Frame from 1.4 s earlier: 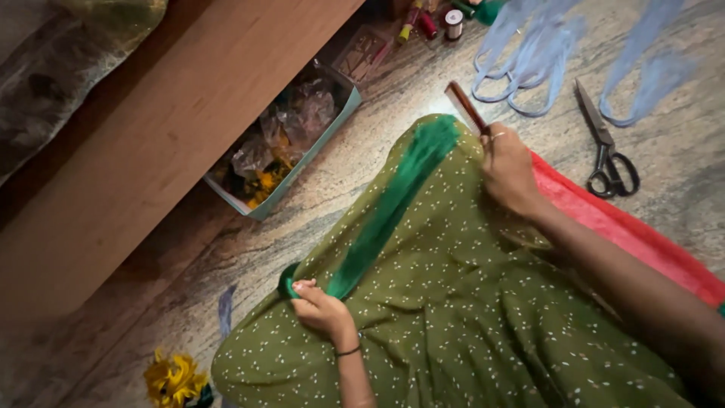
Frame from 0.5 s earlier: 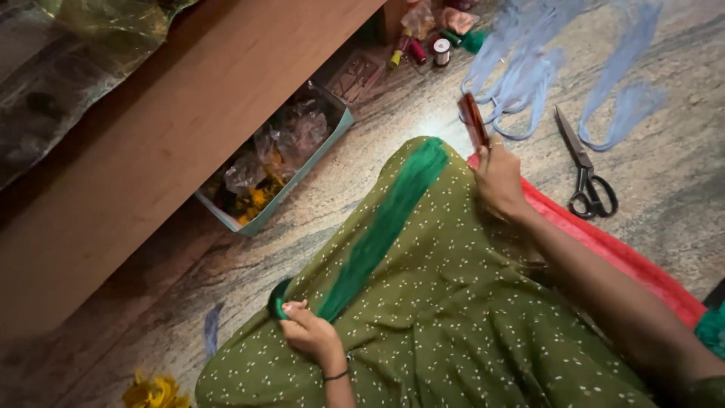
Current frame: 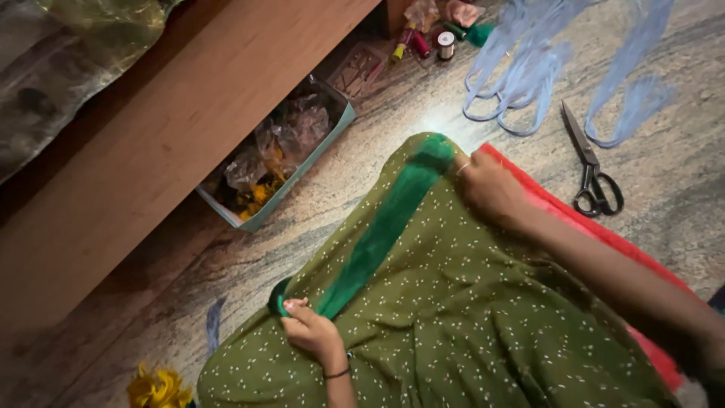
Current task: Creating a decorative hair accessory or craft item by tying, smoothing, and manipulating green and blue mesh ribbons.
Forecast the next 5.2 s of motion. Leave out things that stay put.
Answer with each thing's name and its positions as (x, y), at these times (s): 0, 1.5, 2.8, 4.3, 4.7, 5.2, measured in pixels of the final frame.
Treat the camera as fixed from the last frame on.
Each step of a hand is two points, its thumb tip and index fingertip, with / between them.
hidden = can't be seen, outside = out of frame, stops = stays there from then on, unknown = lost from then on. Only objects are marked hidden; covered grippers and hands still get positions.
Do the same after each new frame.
thick green silk thread bundle: (368, 249) (362, 252) (361, 253) (358, 256) (309, 296) (274, 254)
brown comb: (439, 164) (432, 178) (452, 160) (432, 325) stops
left hand: (285, 307)/(302, 307) (284, 309)/(297, 309) (284, 309)/(296, 310) (280, 314)/(293, 314) (213, 310)/(233, 313) (238, 275)/(257, 244)
right hand: (476, 160)/(474, 152) (462, 178)/(457, 172) (477, 174)/(482, 174) unknown

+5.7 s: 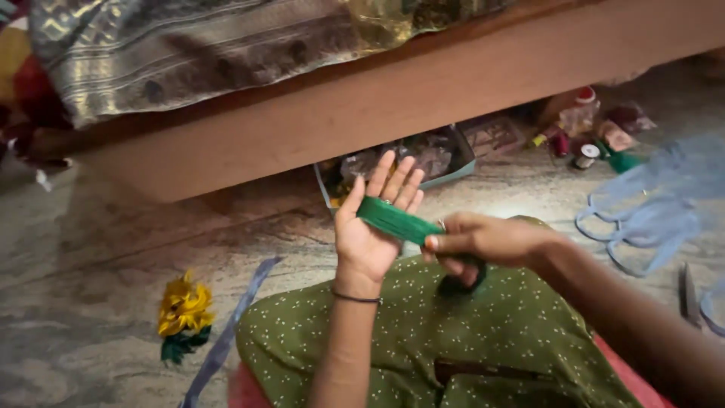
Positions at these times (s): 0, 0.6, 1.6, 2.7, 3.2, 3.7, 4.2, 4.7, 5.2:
thick green silk thread bundle: (399, 222) (321, 148) (311, 149) (308, 156) (313, 178) (286, 187) (284, 190) (365, 204) (382, 201)
thin green silk thread strand: hidden hidden (376, 168) (382, 188) (374, 250) (370, 202) (395, 228) (419, 254) (471, 207)
left hand: (342, 176)/(387, 151) (367, 114)/(403, 98) (348, 123)/(370, 101) (337, 126)/(372, 128) (359, 141)/(390, 144) (325, 135)/(347, 134) (285, 123)/(317, 130) (392, 151)/(401, 158) (405, 151)/(427, 162)
right hand: (427, 241)/(436, 260) (435, 243)/(422, 234) (396, 180)/(391, 182) (417, 219)/(414, 225) (456, 268)/(450, 269) (399, 224)/(386, 229) (447, 270)/(442, 278) (444, 227)/(433, 215) (453, 240)/(438, 248)

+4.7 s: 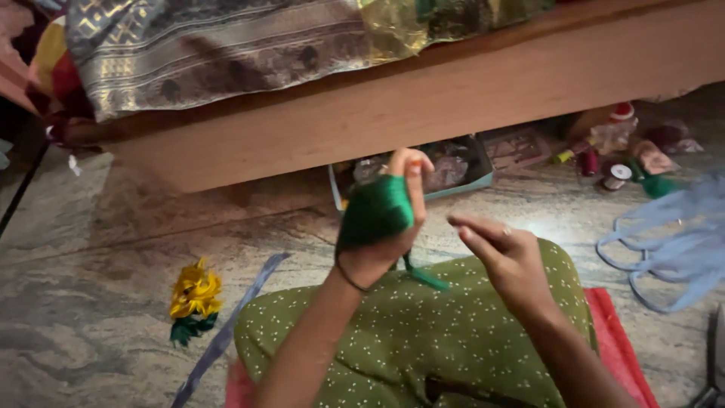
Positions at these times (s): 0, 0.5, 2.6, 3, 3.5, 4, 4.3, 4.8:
thick green silk thread bundle: (377, 210) (395, 208) (545, 259) (521, 218) (406, 201) (364, 202) (359, 202) (362, 212)
thin green silk thread strand: (415, 270) (479, 227) outside outside hidden hidden hidden hidden
thin green silk thread strand: hidden hidden hidden hidden (466, 213) (426, 204) (420, 205) (437, 240)
left hand: (409, 160)/(419, 167) (423, 160)/(447, 173) (485, 196)/(506, 207) (608, 184)/(616, 191) (473, 152)/(504, 160) (407, 148)/(442, 159) (398, 149)/(434, 161) (396, 158)/(434, 173)
right hand: (462, 241)/(452, 227) (467, 255)/(451, 262) (720, 339)/outside (568, 233)/(562, 212) (472, 236)/(476, 232) (436, 221)/(435, 230) (433, 220)/(426, 224) (466, 267)/(454, 277)

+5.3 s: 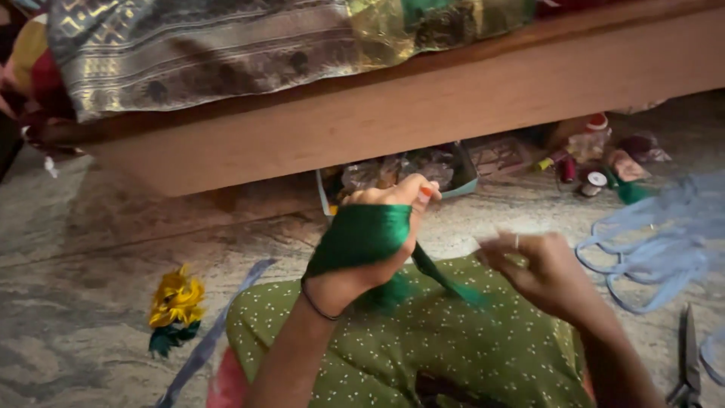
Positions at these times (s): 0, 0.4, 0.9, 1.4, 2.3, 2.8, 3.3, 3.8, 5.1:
thick green silk thread bundle: (362, 235) (352, 230) (348, 221) (368, 227) (371, 187) (354, 184) (345, 187) (345, 187) (358, 218)
thin green silk thread strand: (433, 270) (412, 242) (425, 249) (486, 277) (498, 226) (458, 228) (445, 220) (449, 236) (465, 236)
left hand: (422, 194)/(431, 200) (402, 185)/(404, 183) (357, 167)/(381, 185) (388, 158)/(402, 176) (415, 132)/(424, 157) (386, 137)/(415, 163) (379, 142)/(401, 159) (378, 142)/(405, 169) (378, 161)/(398, 172)
right hand: (483, 280)/(476, 269) (412, 249)/(399, 252) (428, 257)/(414, 276) (436, 249)/(417, 230) (444, 223)/(441, 220) (441, 225)/(437, 221) (430, 226)/(427, 219) (463, 270)/(449, 268) (425, 247)/(413, 264)

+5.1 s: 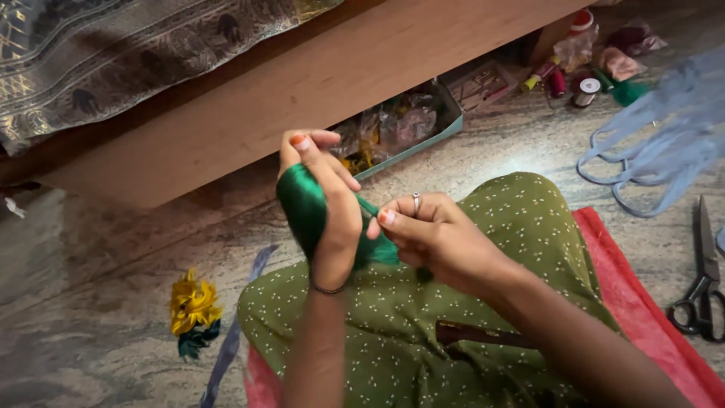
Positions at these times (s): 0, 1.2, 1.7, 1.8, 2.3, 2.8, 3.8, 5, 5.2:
thick green silk thread bundle: (301, 202) hidden hidden hidden (445, 313) (347, 260) (276, 207) (259, 239) (206, 241)
thin green silk thread strand: (372, 210) outside outside outside outside hidden hidden hidden hidden
thin green silk thread strand: hidden hidden hidden hidden hidden hidden (350, 205) (374, 275) (384, 276)
right hand: (385, 216)/(376, 236) outside outside outside (601, 236)/(608, 228) (409, 269)/(412, 254) (373, 226)/(370, 217) (421, 320)/(418, 323) (465, 339)/(456, 333)

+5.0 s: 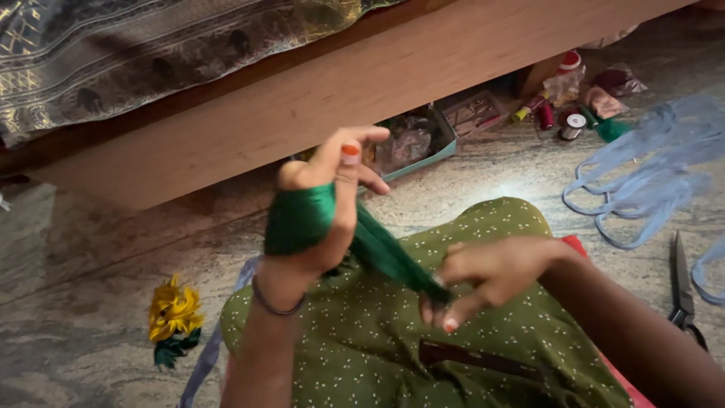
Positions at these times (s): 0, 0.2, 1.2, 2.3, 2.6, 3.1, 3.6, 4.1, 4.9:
thick green silk thread bundle: (301, 218) (261, 211) (287, 215) (310, 216) (308, 206) (294, 197) (289, 193) stops
thin green silk thread strand: (402, 263) (411, 265) (373, 221) (377, 227) (377, 196) (370, 187) (361, 176) (362, 184) (369, 174)
left hand: (352, 143)/(381, 139) (308, 127)/(337, 120) (298, 137)/(324, 122) (337, 139)/(350, 129) (340, 128)/(357, 128) (324, 119)/(351, 124) (318, 116)/(347, 123) stops
right hand: (441, 312)/(435, 317) (479, 336)/(468, 331) (409, 238)/(397, 248) (378, 218)/(374, 208) (386, 207)/(378, 201) (371, 212)/(365, 191) (369, 200)/(367, 195) (369, 202)/(364, 196) (354, 198)/(348, 180)

